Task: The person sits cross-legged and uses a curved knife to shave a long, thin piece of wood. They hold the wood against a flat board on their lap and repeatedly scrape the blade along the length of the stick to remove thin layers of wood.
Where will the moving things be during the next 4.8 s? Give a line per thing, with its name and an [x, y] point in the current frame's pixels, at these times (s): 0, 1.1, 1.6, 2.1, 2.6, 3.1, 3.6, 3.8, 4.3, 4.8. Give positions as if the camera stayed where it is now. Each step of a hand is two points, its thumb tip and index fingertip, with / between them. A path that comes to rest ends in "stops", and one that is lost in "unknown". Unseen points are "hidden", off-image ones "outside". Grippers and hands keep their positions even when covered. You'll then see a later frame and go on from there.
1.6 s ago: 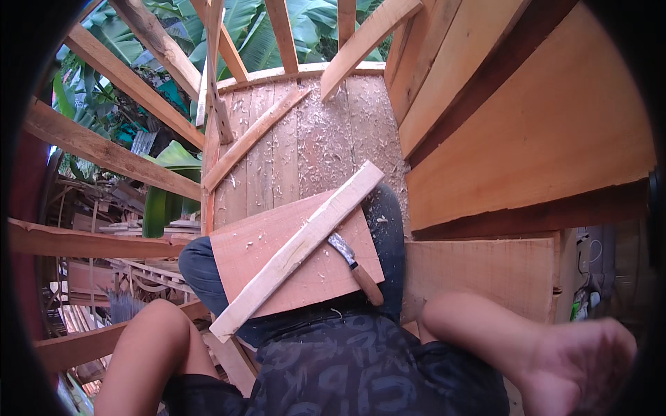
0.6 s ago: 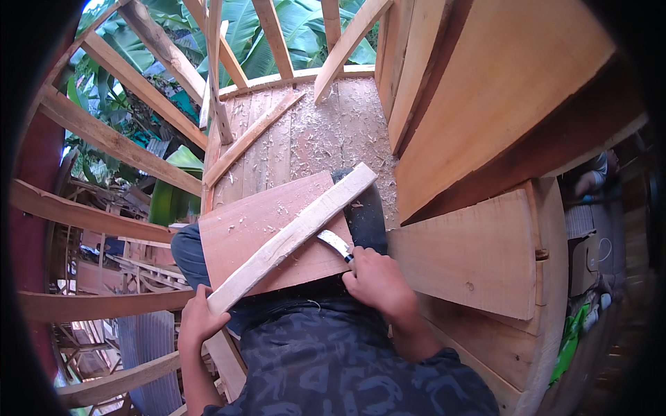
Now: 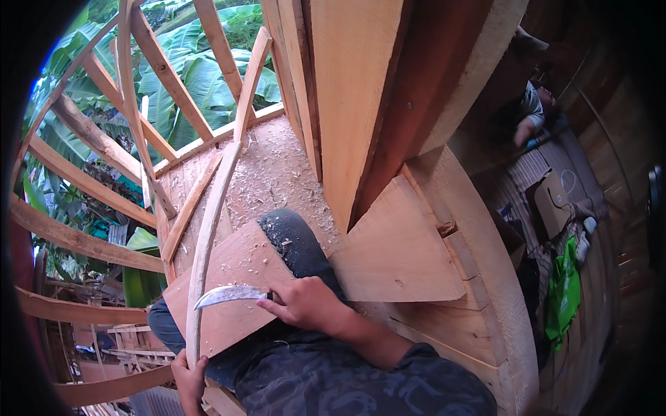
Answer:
long pale wooden stick: [206, 234] [239, 258] [235, 263] [241, 274] [243, 291] [261, 291] [262, 290] [263, 289] [262, 295] [261, 299]
curved knife: [250, 294] [261, 264] [267, 259] [251, 300] [239, 283] [253, 258] [243, 298] [240, 295] [249, 267] [248, 282]
left hand: [205, 359]/[198, 362] [233, 380]/[215, 379] [231, 384]/[212, 385] [237, 378]/[219, 378] [247, 381]/[240, 385] [253, 381]/[252, 384] [250, 381]/[248, 383] [250, 382]/[248, 381] [249, 387]/[248, 384] [252, 394]/[254, 388]
right hand: [263, 302]/[276, 294] [271, 274]/[299, 274] [273, 271]/[299, 272] [260, 292]/[289, 290] [256, 283]/[283, 281] [272, 282]/[299, 279] [267, 292]/[283, 284] [267, 305]/[278, 295] [276, 300]/[279, 286] [275, 309]/[274, 309]

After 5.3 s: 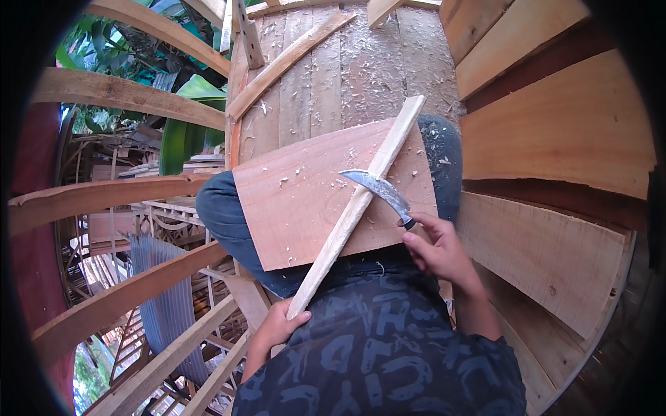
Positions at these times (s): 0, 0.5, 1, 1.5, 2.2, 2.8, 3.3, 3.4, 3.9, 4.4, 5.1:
curved knife: [391, 198] [393, 209] [403, 191] [375, 222] [379, 210] [384, 214] [396, 190] [367, 241] [403, 185] [427, 168] [399, 199]
right hand: [406, 235]/[400, 226] [413, 243]/[405, 227] [428, 224]/[417, 218] [408, 234]/[396, 233] [416, 224]/[409, 213] [410, 241]/[400, 240] [408, 231]/[398, 230] [402, 240]/[392, 241] [418, 228]/[406, 228] [441, 211]/[428, 205] [425, 222]/[415, 220]

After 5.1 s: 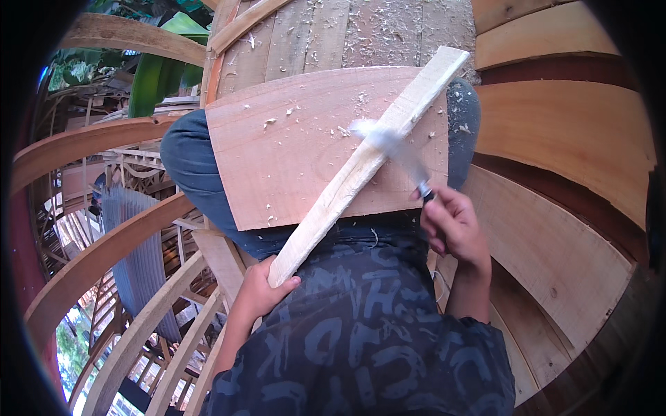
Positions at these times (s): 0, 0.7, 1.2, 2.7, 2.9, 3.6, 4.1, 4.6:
long pale wooden stick: [366, 162] [364, 163] [366, 160] [374, 168] stops
curved knife: [408, 161] [394, 166] [385, 179] [412, 162] [460, 125] [463, 115] [430, 147] [399, 179]
right hand: [436, 193]/[423, 188] [420, 198]/[408, 191] [422, 201]/[410, 199] [416, 174]/[442, 190] [454, 147]/[474, 172] [458, 132]/[480, 159] [428, 158]/[463, 171] [398, 190]/[430, 197]

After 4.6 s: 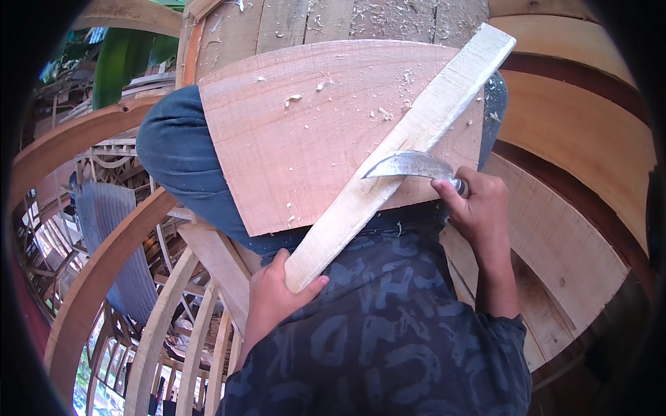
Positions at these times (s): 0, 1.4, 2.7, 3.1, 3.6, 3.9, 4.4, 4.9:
long pale wooden stick: [400, 152] [366, 131] [374, 132] [373, 132] [373, 131] [387, 135] [434, 116] [450, 116]
curved knife: [429, 167] [414, 136] [435, 103] [406, 117] [463, 68] [438, 79] [525, 68] [464, 143]
left hand: [326, 277]/[294, 266] [314, 268]/[282, 257] [325, 276]/[301, 261] [320, 279]/[304, 261] [317, 280]/[302, 259] [316, 283]/[283, 269] [349, 279]/[360, 239] [391, 246]/[376, 226]
right hand: [431, 181]/[457, 186] [419, 150]/[463, 160] [434, 116]/[477, 132] [422, 129]/[458, 137] [474, 85]/[496, 121] [431, 114]/[439, 88] [469, 87]/[467, 99] [458, 147]/[463, 144]

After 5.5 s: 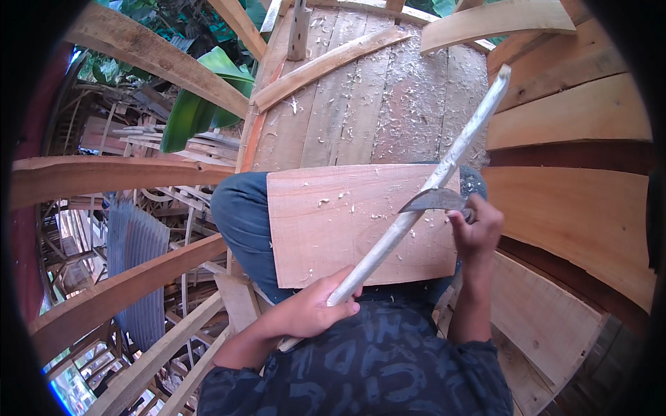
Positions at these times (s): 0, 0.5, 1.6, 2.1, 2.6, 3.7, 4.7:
long pale wooden stick: [406, 220] [389, 205] [376, 204] [397, 213] [399, 212] [409, 209] [390, 214]
curved knife: [445, 201] [396, 233] [385, 229] [448, 192] [400, 240] [413, 228] [428, 210]
left hand: [359, 304]/[358, 290] [349, 283]/[344, 261] [337, 281]/[327, 262] [350, 292]/[343, 276] [347, 298]/[342, 285] [340, 299]/[341, 287] [340, 293]/[342, 283]
right hand: [437, 210]/[466, 218] [394, 245]/[436, 239] [389, 237]/[431, 236] [441, 211]/[470, 225] [415, 233]/[450, 238] [434, 263]/[432, 234] [435, 250]/[432, 225]

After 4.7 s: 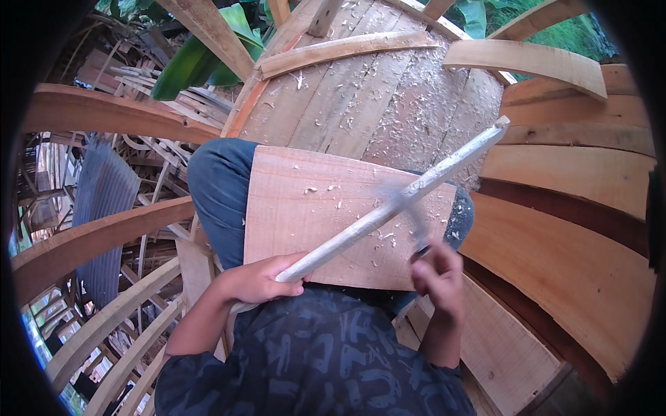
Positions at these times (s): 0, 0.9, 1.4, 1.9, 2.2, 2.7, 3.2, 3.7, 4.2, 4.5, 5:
long pale wooden stick: [377, 217] [366, 214] [357, 212] [364, 212] [372, 214] [370, 209] [374, 164] [434, 210] [432, 215] [429, 218] [413, 193]
curved knife: [416, 223] [379, 222] [378, 214] [399, 202] [445, 191] [474, 192] [474, 205] [495, 226] [505, 228] [508, 228] [392, 254]
left hand: [308, 289]/[311, 277] [305, 286]/[308, 278] [300, 288]/[303, 280] [299, 299]/[306, 291] [301, 307]/[309, 300] [321, 301]/[330, 288] [301, 232]/[299, 199] [367, 275]/[355, 238] [335, 289]/[345, 278] [332, 303]/[341, 298] [334, 304]/[340, 298]
right hand: [414, 265]/[416, 239] [389, 260]/[393, 230] [386, 257]/[387, 228] [394, 255]/[398, 233] [426, 232]/[430, 207] [455, 225]/[456, 219] [450, 237]/[449, 231] [428, 223]/[448, 232] [447, 216]/[463, 233] [447, 220]/[459, 235] [386, 268]/[413, 272]

